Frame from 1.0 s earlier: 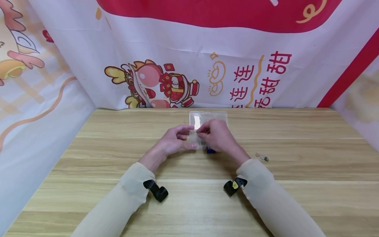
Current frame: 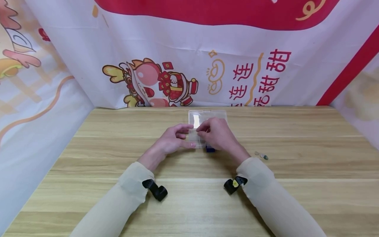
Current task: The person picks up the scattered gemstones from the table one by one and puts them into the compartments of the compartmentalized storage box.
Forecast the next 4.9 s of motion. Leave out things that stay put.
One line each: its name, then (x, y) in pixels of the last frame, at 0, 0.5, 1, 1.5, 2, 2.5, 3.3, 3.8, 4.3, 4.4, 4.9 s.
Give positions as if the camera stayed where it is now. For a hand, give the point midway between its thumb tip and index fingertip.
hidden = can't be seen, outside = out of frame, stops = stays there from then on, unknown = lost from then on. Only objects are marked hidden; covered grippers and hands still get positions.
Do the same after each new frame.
pale translucent gemstone: (256, 153) hidden hidden hidden (257, 154) (250, 148) (239, 137) (230, 135) (227, 136) stops
right hand: (194, 132) (208, 128) (233, 132) (248, 143) (252, 154) (251, 153) (236, 138) (227, 137) (225, 137) stops

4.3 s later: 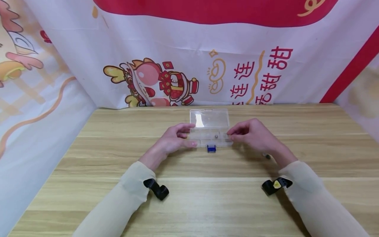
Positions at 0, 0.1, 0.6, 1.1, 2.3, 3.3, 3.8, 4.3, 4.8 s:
right hand: (226, 136) (226, 137) (224, 138) (224, 138) (224, 138) (224, 137) (236, 135) (260, 150) (259, 155)

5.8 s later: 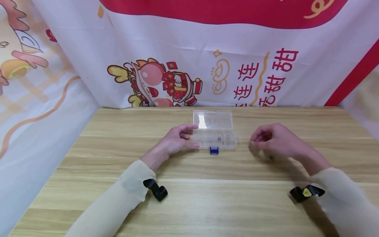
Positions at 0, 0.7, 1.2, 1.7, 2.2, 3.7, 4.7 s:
pale whitish gemstone: (251, 143) (230, 138) (223, 139) (222, 140) (221, 140) hidden hidden
right hand: (248, 144) (227, 138) (221, 140) (221, 141) (220, 141) (225, 138) (267, 153)

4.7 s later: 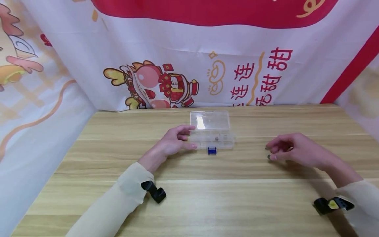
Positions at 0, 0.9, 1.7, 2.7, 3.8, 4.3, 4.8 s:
dark green gemstone: (269, 157) (270, 158) (258, 149) (222, 139) (208, 140) stops
right hand: (264, 152) (266, 159) (255, 148) (220, 139) (206, 140) stops

